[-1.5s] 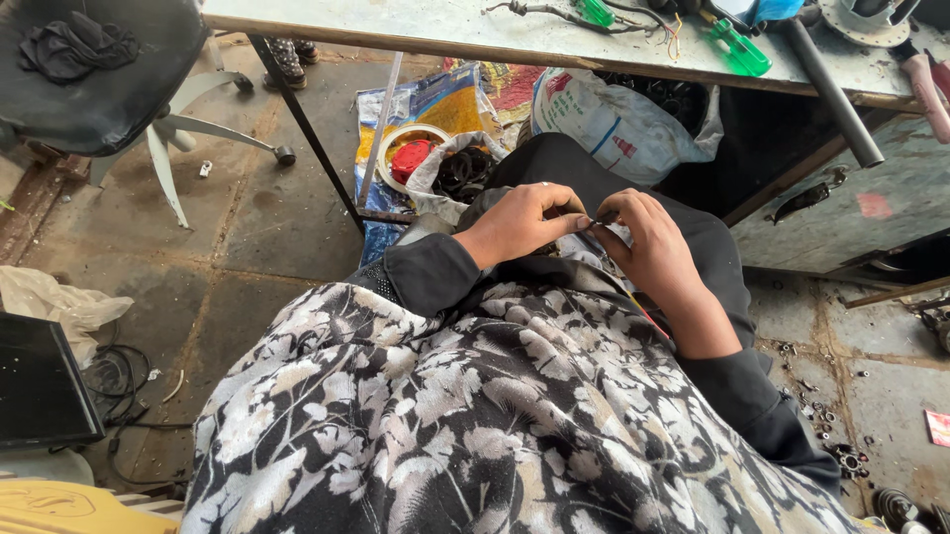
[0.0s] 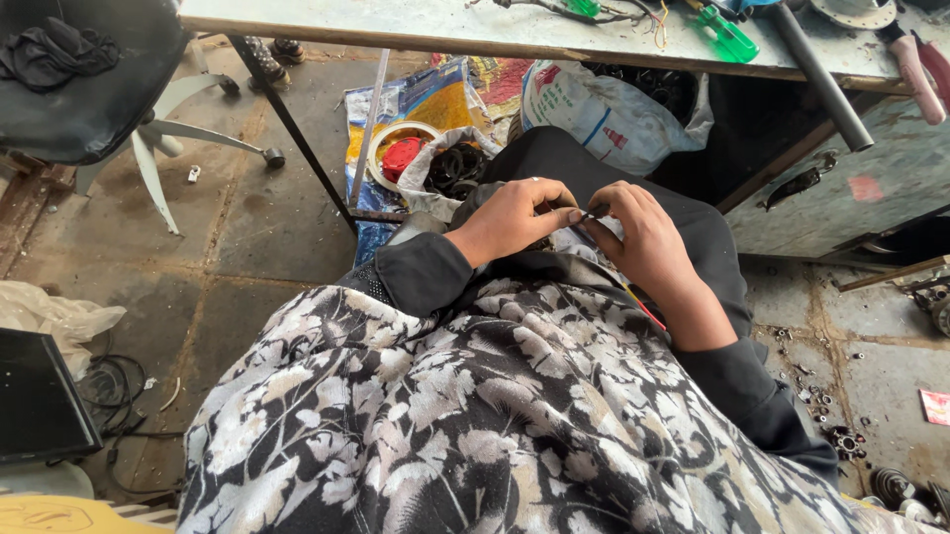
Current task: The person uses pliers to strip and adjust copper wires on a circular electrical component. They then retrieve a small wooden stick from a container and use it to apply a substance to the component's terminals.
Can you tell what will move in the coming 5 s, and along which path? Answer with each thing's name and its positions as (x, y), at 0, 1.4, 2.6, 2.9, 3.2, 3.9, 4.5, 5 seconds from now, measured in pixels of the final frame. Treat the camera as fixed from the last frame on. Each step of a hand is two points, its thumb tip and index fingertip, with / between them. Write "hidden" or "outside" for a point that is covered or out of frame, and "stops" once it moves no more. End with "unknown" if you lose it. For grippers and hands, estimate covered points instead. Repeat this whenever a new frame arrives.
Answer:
circular stator with copper windings: hidden hidden (603, 252) (540, 243) (544, 251) (550, 247) (555, 245) (561, 246)
left hand: (577, 218)/(571, 211) (577, 213)/(571, 211) (578, 217)/(568, 217) (571, 204)/(549, 218) (565, 199)/(564, 205) (586, 212)/(584, 202) (587, 214)/(579, 219) (594, 239)/(595, 235)
right hand: (585, 225)/(596, 205) (586, 223)/(595, 208) (586, 229)/(582, 232) (576, 250)/(577, 229) (575, 251)/(574, 235) (600, 219)/(596, 203) (608, 220)/(605, 205) (611, 243)/(598, 255)

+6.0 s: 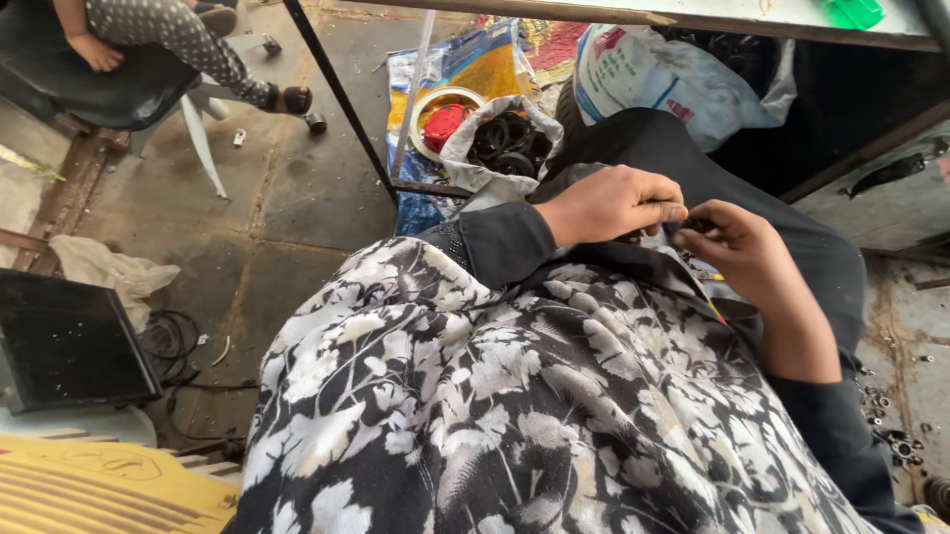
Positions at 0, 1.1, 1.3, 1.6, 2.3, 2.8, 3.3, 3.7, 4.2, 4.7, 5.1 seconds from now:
circular stator with copper windings: (629, 239) hidden hidden (631, 241) (640, 247) (595, 232) (629, 243) (619, 240) (608, 237) stops
small black wire sleeve: (689, 225) (669, 204) (665, 200) hidden hidden hidden hidden (798, 237) stops
left hand: (681, 216)/(674, 218) (679, 225)/(680, 217) (673, 209)/(675, 207) (660, 208)/(655, 207) (664, 227)/(670, 217) (634, 188)/(637, 187) (657, 216)/(662, 212) (673, 232)/(673, 227) (674, 218)/(674, 217) (662, 194)/(634, 195) (660, 212)/(634, 201)
right hand: (681, 238)/(683, 227) (702, 225)/(679, 232) (689, 215)/(688, 205) (680, 224)/(693, 209) (675, 243)/(691, 235) (787, 268)/(797, 270) (723, 245)/(697, 247) (690, 251)/(670, 274) (673, 261)/(665, 275) (675, 262)/(679, 253) (684, 250)/(690, 239)

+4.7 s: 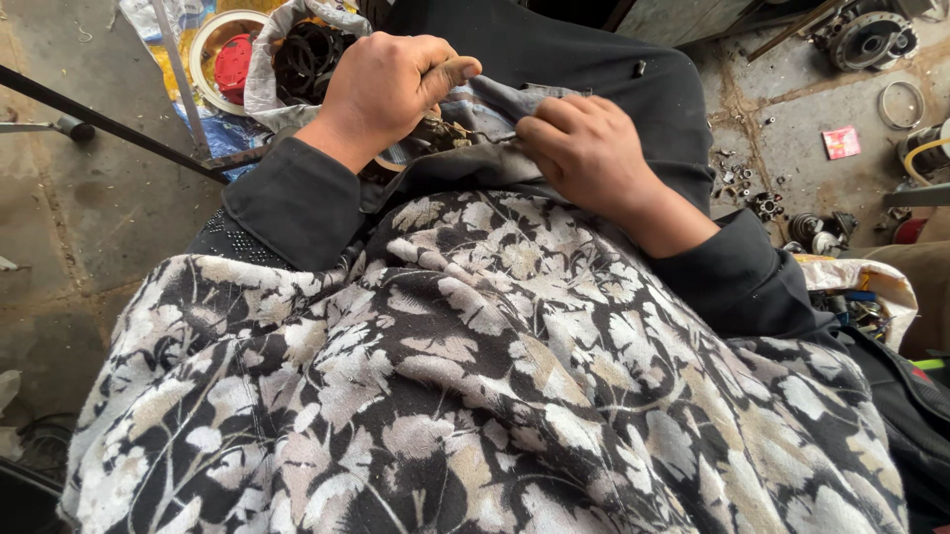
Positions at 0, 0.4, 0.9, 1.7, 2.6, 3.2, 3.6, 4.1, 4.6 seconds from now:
circular stator with copper windings: (427, 141) (435, 144) (422, 118) (452, 97) (431, 109) (430, 109) (434, 114) (445, 103) (444, 104)
red and yellow handled pliers: (595, 159) (595, 159) (595, 159) (586, 168) (562, 124) (532, 131) (541, 140) (580, 136) (578, 139)
left hand: (478, 69)/(453, 78) (484, 92)/(455, 86) (442, 109)/(425, 88) (469, 95)/(458, 71) (442, 99)/(429, 80) (445, 102)/(437, 81) (440, 100)/(433, 82) (453, 89)/(446, 72) (454, 89)/(447, 74)
right hand: (524, 144)/(524, 132) (529, 127)/(530, 111) (606, 128)/(616, 92) (605, 198)/(602, 129) (578, 159)/(515, 164) (548, 153)/(503, 174) (531, 165)/(506, 182) (532, 162)/(509, 171) (537, 160)/(507, 175)

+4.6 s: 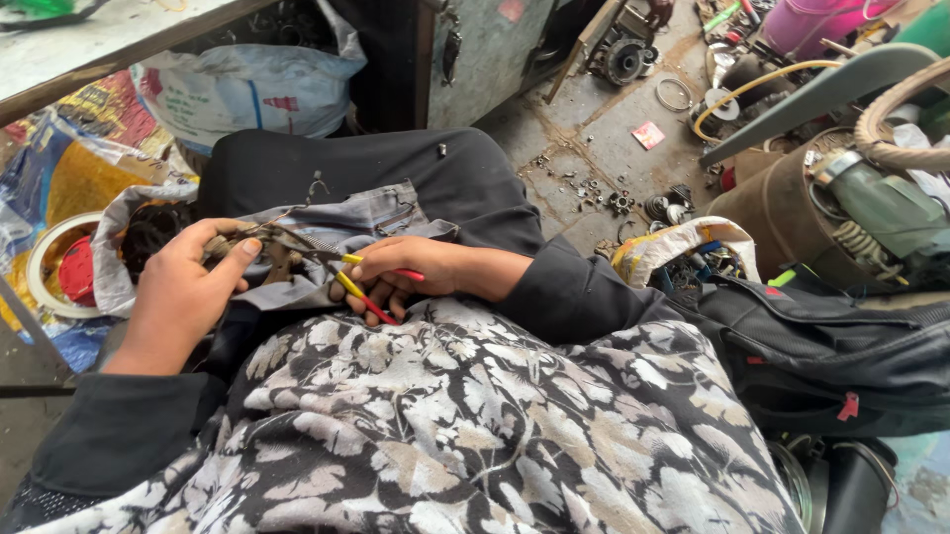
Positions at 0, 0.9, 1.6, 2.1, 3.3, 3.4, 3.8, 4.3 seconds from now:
circular stator with copper windings: (252, 258) (258, 257) (257, 263) (250, 265) (258, 270) (262, 267) (264, 267) (266, 277)
red and yellow handled pliers: (338, 264) (344, 269) (334, 266) (340, 259) (351, 264) (364, 261) (362, 265) (372, 264)
left hand: (253, 244)/(246, 231) (258, 245)/(252, 233) (267, 259)/(247, 237) (274, 262)/(246, 241) (275, 271)/(255, 253) (278, 269)/(257, 251) (281, 267)/(261, 251) (288, 281)/(269, 258)
right hand: (358, 270)/(342, 291) (360, 275)/(346, 290) (358, 271)/(342, 292) (355, 286)/(343, 284) (375, 283)/(357, 286) (378, 284)/(362, 270) (383, 283)/(362, 251) (390, 276)/(382, 289)

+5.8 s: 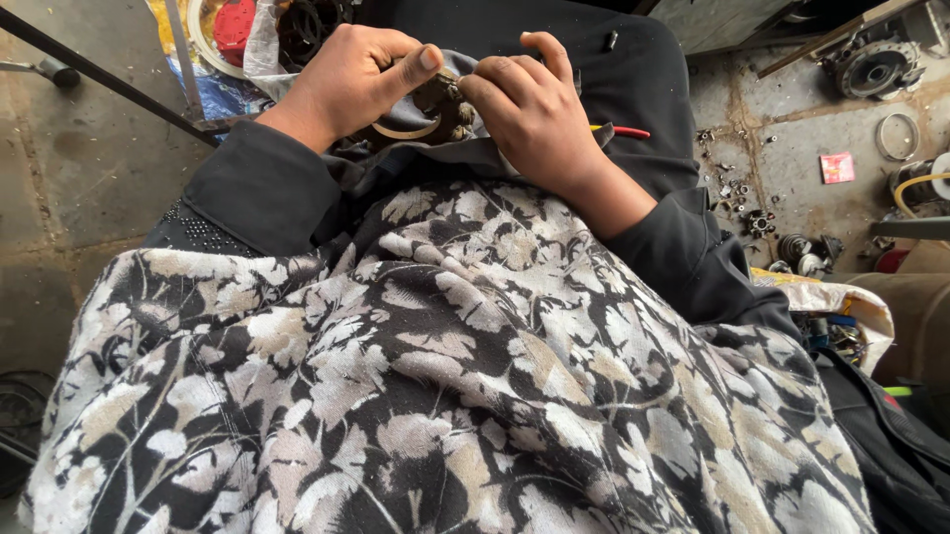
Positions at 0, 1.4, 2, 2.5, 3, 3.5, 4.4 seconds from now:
circular stator with copper windings: (423, 101) (447, 107) (451, 92) (447, 72) (441, 101) (481, 108) (477, 98)
left hand: (438, 67)/(426, 71) (460, 106)/(448, 88) (459, 92)/(472, 58) (453, 69)/(455, 39) (452, 119)/(446, 93) (482, 129)/(477, 108) (486, 105)/(463, 78)
right hand: (481, 100)/(465, 83) (481, 81)/(490, 66) (489, 88)/(507, 75) (496, 110)/(496, 104) (487, 106)/(500, 104) (507, 73)/(505, 77) (499, 116)/(512, 120)

